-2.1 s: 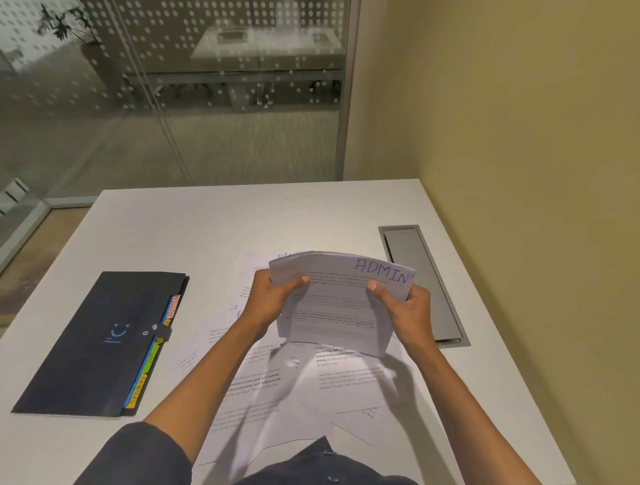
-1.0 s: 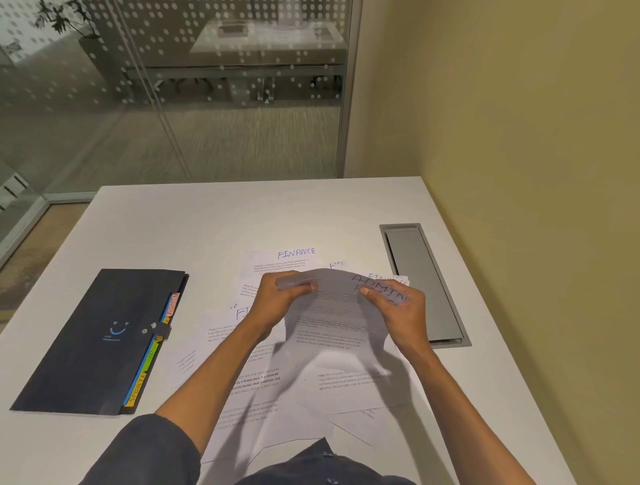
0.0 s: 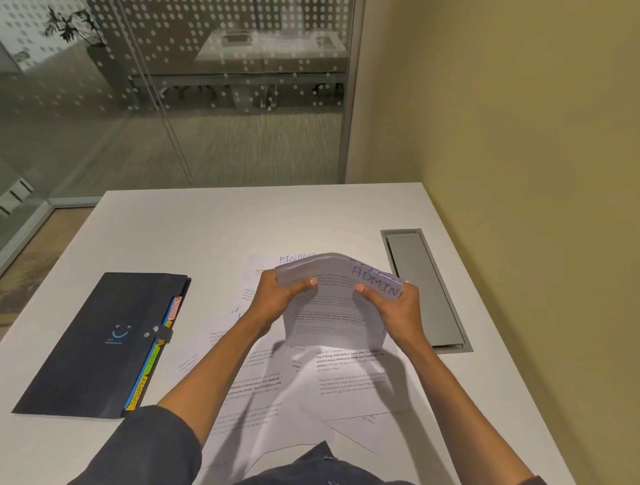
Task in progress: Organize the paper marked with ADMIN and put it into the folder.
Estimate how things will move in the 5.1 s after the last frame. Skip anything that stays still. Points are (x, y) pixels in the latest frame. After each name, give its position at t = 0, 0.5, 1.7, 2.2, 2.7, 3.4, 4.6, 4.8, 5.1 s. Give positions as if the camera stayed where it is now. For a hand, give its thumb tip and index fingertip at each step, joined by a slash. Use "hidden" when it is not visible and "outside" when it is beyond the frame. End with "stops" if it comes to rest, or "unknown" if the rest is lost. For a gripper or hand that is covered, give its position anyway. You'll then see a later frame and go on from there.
stack of papers marked ADMIN: (335, 302) (337, 306) (328, 310) (304, 273) (319, 274) (326, 283) (326, 305) (323, 309) (323, 295)
left hand: (315, 280)/(314, 265) (320, 285)/(319, 272) (305, 289)/(303, 284) (270, 267)/(266, 268) (257, 265)/(256, 262) (280, 293)/(285, 284) (280, 304)/(281, 299) (277, 294)/(280, 296) (275, 273)/(280, 276)
right hand: (359, 288)/(363, 275) (366, 290)/(371, 282) (361, 314)/(363, 308) (356, 306)/(358, 293) (365, 293)/(370, 281) (369, 294)/(373, 290) (365, 316)/(372, 310) (370, 306)/(374, 301) (387, 271)/(394, 258)

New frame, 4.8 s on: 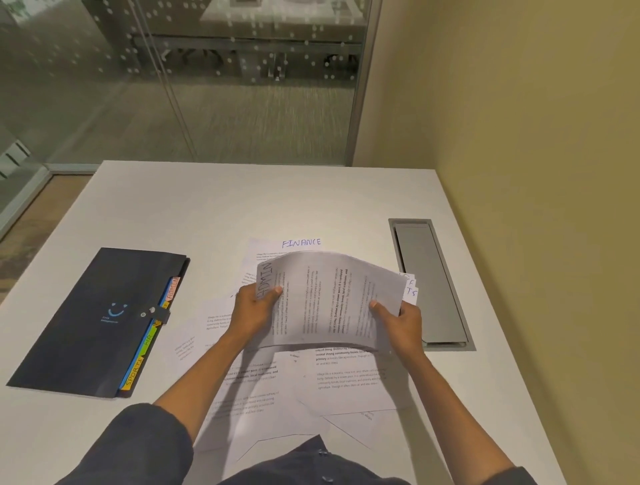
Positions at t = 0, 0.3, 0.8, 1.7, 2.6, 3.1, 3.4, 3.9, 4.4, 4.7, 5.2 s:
stack of papers marked ADMIN: (326, 301) (328, 287) (338, 290) (325, 274) (260, 299) (227, 314) (224, 316) (210, 317) (203, 311) (203, 312) (200, 298)
black expanding folder with smiley face: (105, 319) (105, 319) (105, 319) (105, 319) (105, 319) (100, 320) (99, 320) (108, 317) (122, 312) (127, 305) (135, 315)
left hand: (279, 284)/(282, 286) (278, 262)/(283, 265) (307, 243)/(300, 254) (281, 288)/(285, 272) (140, 327)/(141, 327) (146, 342)/(122, 312) (140, 338)/(112, 310) (123, 315)/(139, 308) (135, 313)/(146, 303) (136, 305)/(144, 284) (160, 321)/(164, 314)
right hand: (376, 301)/(380, 295) (397, 268)/(406, 253) (373, 274)/(375, 284) (362, 280)/(361, 272) (278, 314)/(279, 309) (244, 328)/(245, 324) (243, 329)/(245, 325) (233, 329)/(235, 324) (222, 316)/(227, 309) (224, 318)/(228, 311) (211, 298)/(221, 289)

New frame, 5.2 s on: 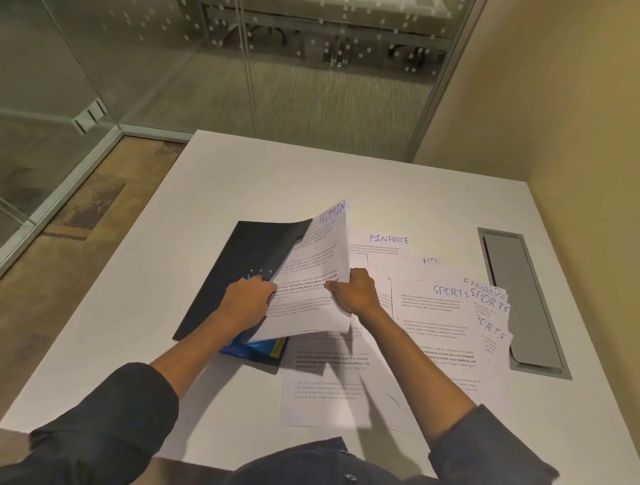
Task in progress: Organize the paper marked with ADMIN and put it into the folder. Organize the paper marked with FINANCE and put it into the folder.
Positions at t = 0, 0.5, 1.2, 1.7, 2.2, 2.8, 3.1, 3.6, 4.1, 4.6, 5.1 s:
stack of papers marked ADMIN: (308, 280) (304, 272) (301, 257) (299, 246) hidden hidden hidden hidden hidden hidden hidden
black expanding folder with smiley face: (246, 286) (269, 280) (282, 280) (255, 266) (242, 263) stops
sheet marked FINANCE: (324, 355) (324, 355) (324, 355) (324, 355) (324, 355) (368, 356) (381, 362) (456, 350) (464, 345) (445, 319) (452, 298)
left hand: (275, 297)/(275, 290) (292, 288)/(291, 273) (296, 285)/(299, 272) (284, 282)/(284, 266) (317, 329)/(311, 301) (356, 366)/(340, 325) (358, 359)/(339, 321) (334, 366)/(312, 338) (359, 334)/(337, 320) (383, 310)/(383, 305) (354, 246)/(342, 237)
right hand: (328, 283)/(332, 275) (301, 276)/(311, 270) (297, 275)/(300, 276) (313, 310)/(322, 286) (354, 367)/(366, 345) (372, 358)/(387, 340) (392, 349)/(403, 352) (485, 338)/(481, 331) (484, 338)/(482, 328) (457, 322)/(456, 325) (459, 316)/(454, 310)

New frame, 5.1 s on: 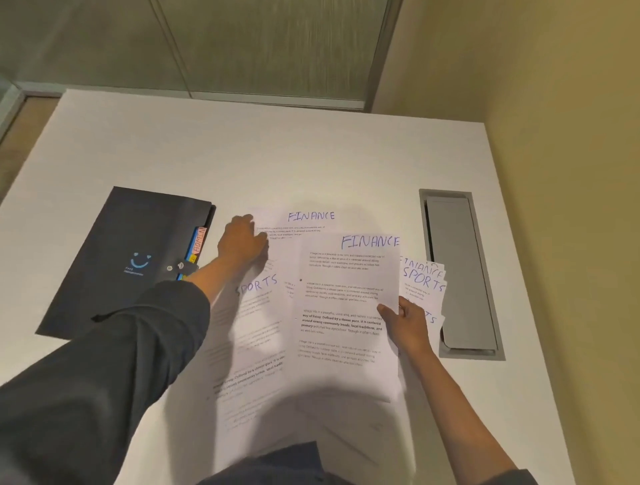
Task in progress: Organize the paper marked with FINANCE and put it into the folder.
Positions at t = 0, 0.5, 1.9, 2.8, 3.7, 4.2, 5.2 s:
sheet marked FINANCE: (348, 308) (354, 308) (356, 265) (375, 235) (363, 264) (350, 288) (347, 316)
sheet marked FINANCE: (294, 230) (296, 232) (308, 204) (360, 239) hidden hidden hidden
left hand: (262, 233)/(251, 221) (276, 232)/(252, 218) (289, 150)/(297, 151) (313, 219)/(321, 214) (304, 272)/(316, 267) (303, 289)/(312, 284) (309, 314)/(318, 317)
right hand: (380, 309)/(376, 300) (385, 308)/(381, 298) (404, 267)/(400, 254) (446, 234)/(461, 212) (424, 276)/(418, 268) (402, 305)/(398, 297) (380, 330)/(384, 323)

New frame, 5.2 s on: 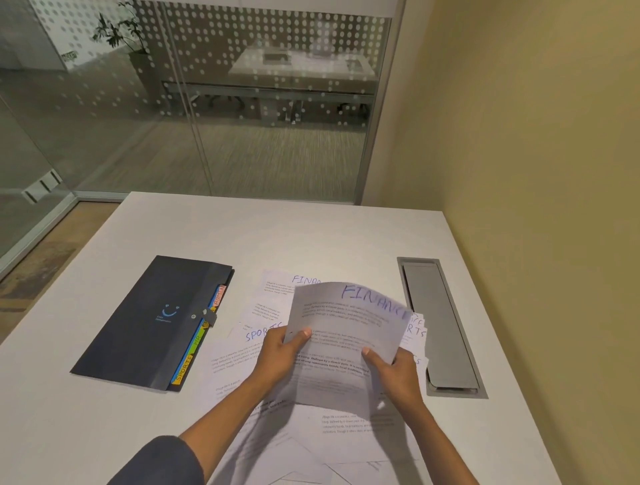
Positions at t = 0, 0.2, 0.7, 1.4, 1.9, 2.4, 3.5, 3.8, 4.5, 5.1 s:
sheet marked FINANCE: (340, 345) (337, 335) (363, 320) (378, 312) (376, 303) (376, 266) (377, 260) (370, 276) (344, 321) (356, 318)
sheet marked FINANCE: (285, 288) (285, 288) (285, 288) (305, 289) (307, 267) (311, 209) (368, 263) hidden hidden hidden
left hand: (309, 329)/(316, 331) (307, 319)/(312, 319) (288, 286)/(289, 300) (285, 286)/(260, 281) (288, 259)/(284, 252) (308, 180)/(310, 177) (335, 246)/(339, 236) (330, 264)/(338, 258) (306, 312)/(313, 302) (329, 302)/(332, 292)
right hand: (366, 350)/(368, 344) (368, 350)/(367, 342) (395, 327)/(394, 321) (406, 325)/(404, 319) (405, 315)/(403, 309) (414, 279)/(410, 270) (424, 272)/(428, 261) (421, 268)/(422, 256) (377, 318)/(382, 307) (386, 294)/(394, 288)

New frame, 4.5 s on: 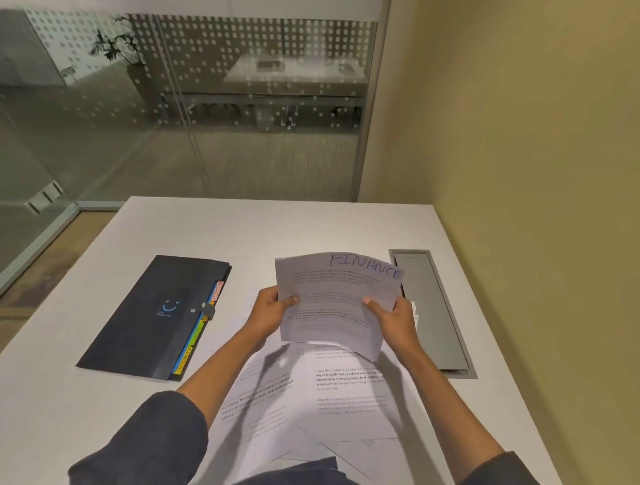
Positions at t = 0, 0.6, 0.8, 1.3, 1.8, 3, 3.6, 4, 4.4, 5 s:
sheet marked FINANCE: (334, 304) (344, 300) (346, 306) (343, 312) (341, 310) (328, 282) (323, 251) stops
left hand: (297, 297)/(303, 286) (318, 285)/(321, 276) (320, 295)/(324, 287) (316, 295)/(319, 291) (314, 315)/(315, 307) (294, 323)/(300, 311) (299, 281)/(294, 273) (299, 288)/(285, 277) (334, 347)/(321, 312) (323, 359)/(313, 317)
right hand: (364, 299)/(369, 289) (370, 275)/(378, 269) (370, 284)/(378, 272) (375, 297)/(379, 287) (368, 312)/(369, 306) (366, 311)/(368, 304) (356, 279)/(360, 272) (384, 294)/(385, 288) (402, 312)/(410, 312) (405, 312)/(404, 312)

